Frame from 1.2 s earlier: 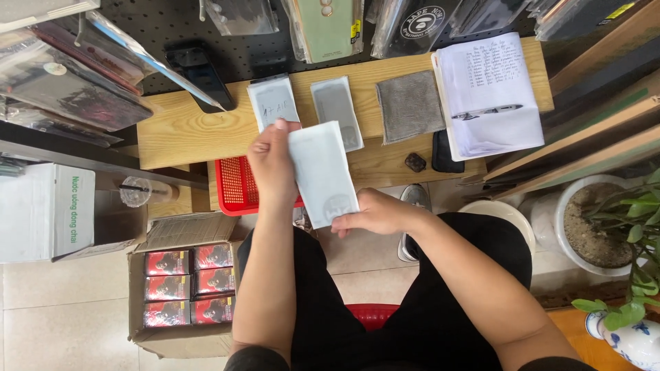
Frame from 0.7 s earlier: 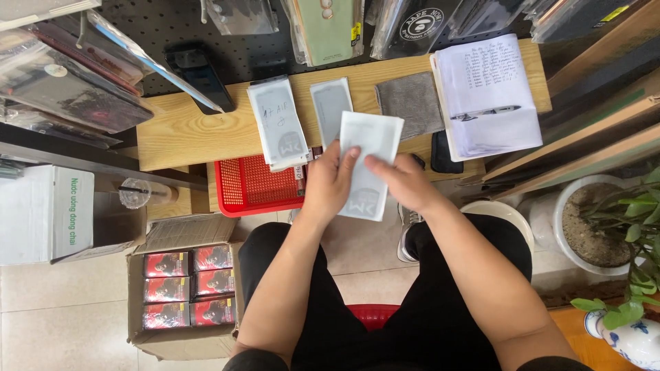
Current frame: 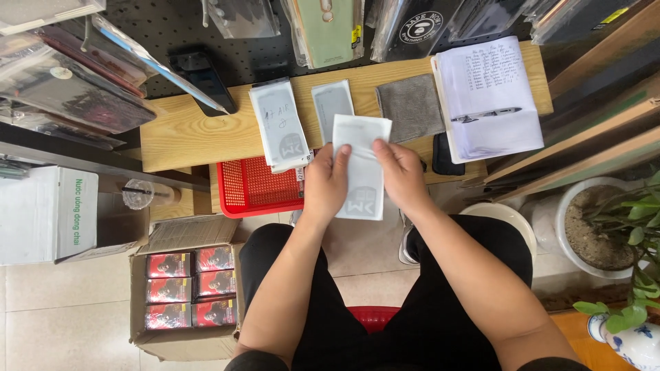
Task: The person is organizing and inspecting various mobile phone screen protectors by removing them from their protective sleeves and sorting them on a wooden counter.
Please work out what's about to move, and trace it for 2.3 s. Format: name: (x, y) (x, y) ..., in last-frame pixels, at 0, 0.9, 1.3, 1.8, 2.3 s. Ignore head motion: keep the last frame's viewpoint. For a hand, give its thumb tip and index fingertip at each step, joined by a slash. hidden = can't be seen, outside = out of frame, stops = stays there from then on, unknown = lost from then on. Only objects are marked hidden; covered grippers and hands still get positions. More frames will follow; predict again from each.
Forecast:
screen protector in white sleeve: (360, 167) (282, 125) (278, 120) (277, 115) (273, 115)
screen protector in white sleeve: (334, 111) (334, 111) (334, 111) (337, 118) (344, 122)
left hand: (344, 147)/(346, 164) (281, 122)/(261, 115) (271, 120)/(248, 106) (299, 126)/(279, 111) (304, 122)/(275, 105)
right hand: (379, 139)/(370, 166) (383, 135)/(381, 140) (361, 147)/(365, 143) (349, 139)/(364, 138) (367, 140)/(368, 148)

